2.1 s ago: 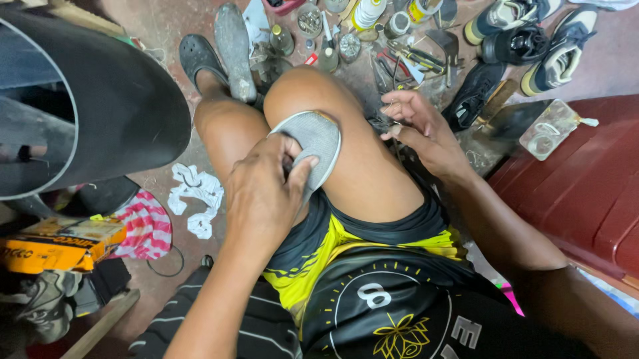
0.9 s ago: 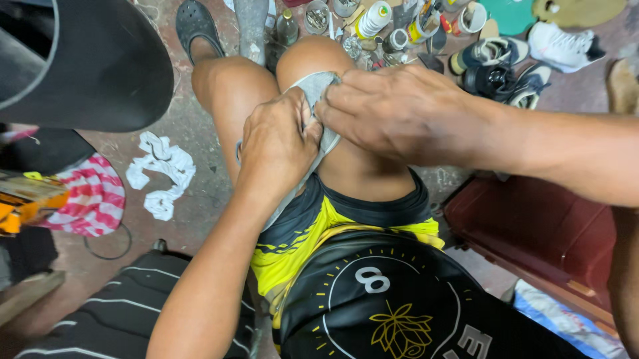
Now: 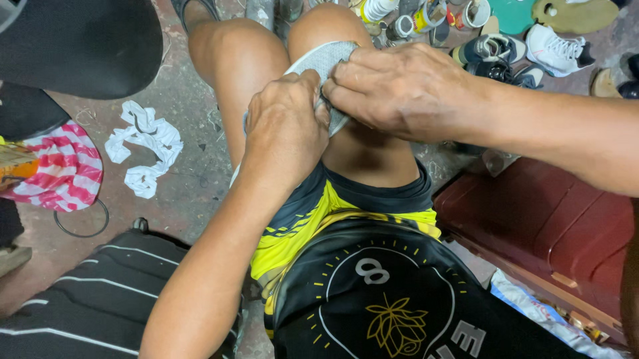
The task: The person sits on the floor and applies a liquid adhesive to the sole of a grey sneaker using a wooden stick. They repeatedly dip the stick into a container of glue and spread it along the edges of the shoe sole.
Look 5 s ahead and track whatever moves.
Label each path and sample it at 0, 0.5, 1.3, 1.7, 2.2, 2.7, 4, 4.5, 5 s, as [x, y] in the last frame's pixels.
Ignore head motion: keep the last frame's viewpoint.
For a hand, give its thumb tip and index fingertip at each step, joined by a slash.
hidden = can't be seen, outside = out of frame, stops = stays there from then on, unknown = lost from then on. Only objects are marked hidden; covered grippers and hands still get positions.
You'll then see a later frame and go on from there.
grey sneaker: [318, 85] [304, 131] [293, 138] [291, 158] [283, 149] [285, 169] [208, 122] [260, 105] [271, 83]
black binder clip: hidden [316, 77] [285, 95] [330, 122] [295, 110] [257, 121] hidden hidden hidden
wooden glue stick: hidden hidden hidden hidden hidden hidden hidden [402, 164] [407, 117]
left hand: [321, 109]/[314, 98] [304, 108]/[289, 107] [288, 129]/[267, 125] [249, 129]/[254, 112] [267, 160]/[244, 91] [276, 181]/[258, 118] [170, 45]/[198, 35] [224, 25]/[249, 31] [223, 6]/[284, 21]
right hand: [360, 106]/[338, 92] [381, 87]/[389, 11] [334, 104]/[317, 78] [349, 108]/[323, 93] [338, 114]/[314, 90] [324, 120]/[302, 88] [390, 158]/[395, 158] [393, 141]/[399, 141] [400, 117]/[397, 119]

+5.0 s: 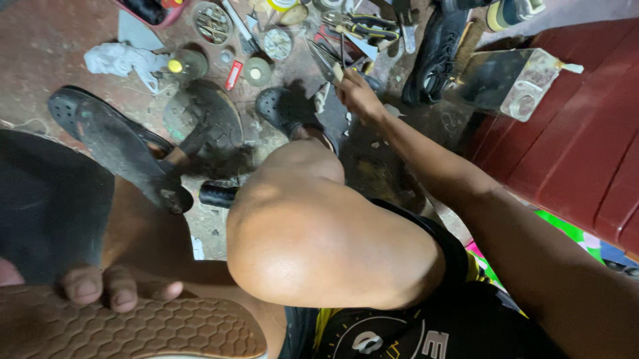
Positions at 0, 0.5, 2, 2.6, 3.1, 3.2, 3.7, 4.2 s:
grey sneaker: [130, 324] [106, 334] [211, 348] outside stops
black binder clip: hidden outside [141, 356] outside outside outside outside outside
red and silver jar lid: [278, 42] hidden [286, 146] [288, 77] [288, 41] stops
wooden glue stick: [337, 73] hidden hidden [368, 143] [257, 321] [258, 316] [261, 308] [252, 317]
left hand: [11, 282]/[72, 295] outside/[50, 252] outside/[156, 339] outside/[169, 357] outside outside/[168, 357] outside/[163, 354] outside/[164, 343]
right hand: [329, 79]/[328, 81] [268, 55]/[255, 20] [283, 289]/[233, 233] [384, 139]/[340, 131] [260, 337]/[245, 330] [250, 325]/[227, 321] [249, 317]/[233, 313] [256, 328]/[240, 325]

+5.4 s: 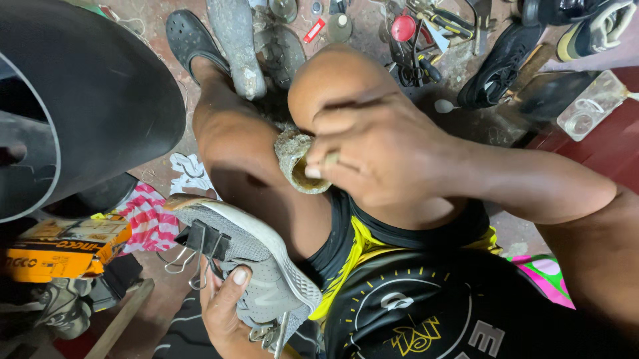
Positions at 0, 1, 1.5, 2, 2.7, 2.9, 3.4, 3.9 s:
grey sneaker: [250, 267] [258, 248] [251, 257] [256, 248] [256, 252] [256, 249] [255, 248] [255, 243]
black binder clip: [207, 240] [231, 215] [237, 221] [245, 210] [231, 216] [235, 215] [241, 212] [240, 210]
wooden glue stick: [329, 160] [362, 216] [304, 195] [237, 159] [261, 169] [276, 187] [271, 189] [244, 180]
left hand: [242, 274]/[227, 229] [258, 255]/[212, 204] [261, 258]/[210, 204] [265, 251]/[218, 206] [258, 258]/[217, 203] [260, 255]/[216, 205] [261, 252]/[213, 206] [262, 250]/[213, 204]
right hand: [325, 169]/[317, 166] [331, 229]/[329, 202] [271, 207]/[278, 194] [218, 182]/[238, 175] [218, 196]/[228, 188] [238, 208]/[245, 201] [242, 204]/[258, 203] [221, 186]/[250, 195]

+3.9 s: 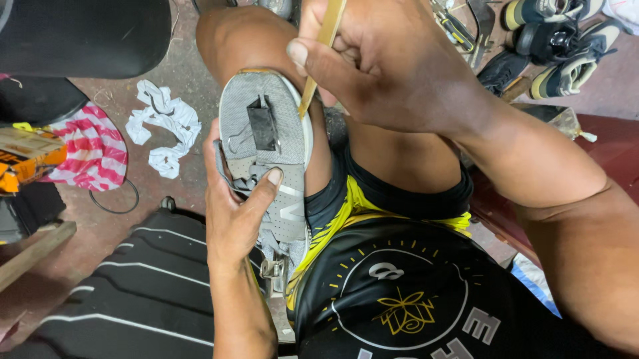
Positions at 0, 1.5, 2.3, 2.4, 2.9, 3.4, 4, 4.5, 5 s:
grey sneaker: [270, 168] [270, 163] [264, 168] [264, 169] [251, 202] [255, 204] [258, 198] [270, 184] [270, 180]
black binder clip: [262, 127] [269, 122] [255, 125] [252, 126] [227, 161] [230, 164] [239, 160] [263, 148] [265, 147]
wooden glue stick: [321, 48] [351, 66] [300, 21] [301, 15] [474, 105] [378, 114] [399, 57] [396, 70] [362, 62]
left hand: [279, 174]/[230, 115] [281, 169]/[234, 112] [275, 175]/[234, 113] [275, 176]/[234, 113] [256, 202]/[208, 152] [261, 200]/[210, 147] [268, 198]/[214, 143] [277, 189]/[233, 127] [278, 190]/[236, 126]
right hand: [296, 46]/[317, 73] [316, 74]/[333, 87] [283, 28]/[292, 28] [292, 33]/[295, 30] [424, 111]/[420, 95] [374, 120]/[361, 94] [389, 69]/[380, 66] [361, 96]/[361, 93] [329, 88]/[338, 92]

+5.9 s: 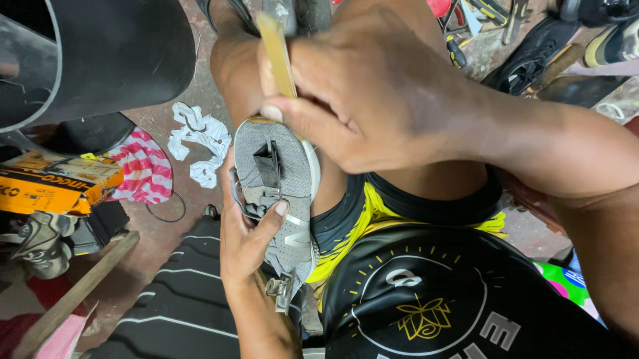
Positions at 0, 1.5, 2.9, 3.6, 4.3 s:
grey sneaker: [280, 199] [265, 215] [276, 210] [276, 205] [276, 205]
black binder clip: [268, 168] [243, 180] [264, 179] [265, 170] [269, 170]
wooden glue stick: [280, 62] [371, 134] [289, 76] [274, 62] [327, 77]
left hand: [286, 206]/[243, 141] [267, 216]/[224, 164] [278, 216]/[239, 146] [282, 210]/[239, 145] [282, 212]/[241, 144]
right hand: [276, 114]/[289, 94] [370, 136]/[353, 115] [278, 102]/[283, 99] [270, 93]/[281, 88] [307, 105]/[318, 100]

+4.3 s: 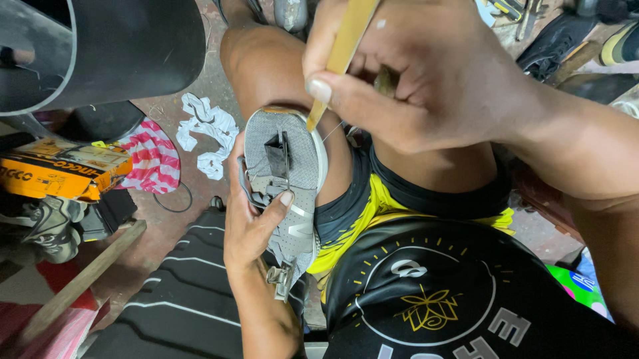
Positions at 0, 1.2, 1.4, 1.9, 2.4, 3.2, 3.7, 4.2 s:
wooden glue stick: [342, 55] [352, 107] [358, 108] [392, 128] [376, 122] [374, 108] [400, 55] [424, 68]
right hand: [321, 84]/[332, 79] [319, 120]/[327, 107] [325, 118]/[333, 110] [354, 121]/[363, 115] [346, 118]/[352, 113] [372, 112]/[362, 96] [398, 69]/[390, 64] [401, 80]/[402, 74]

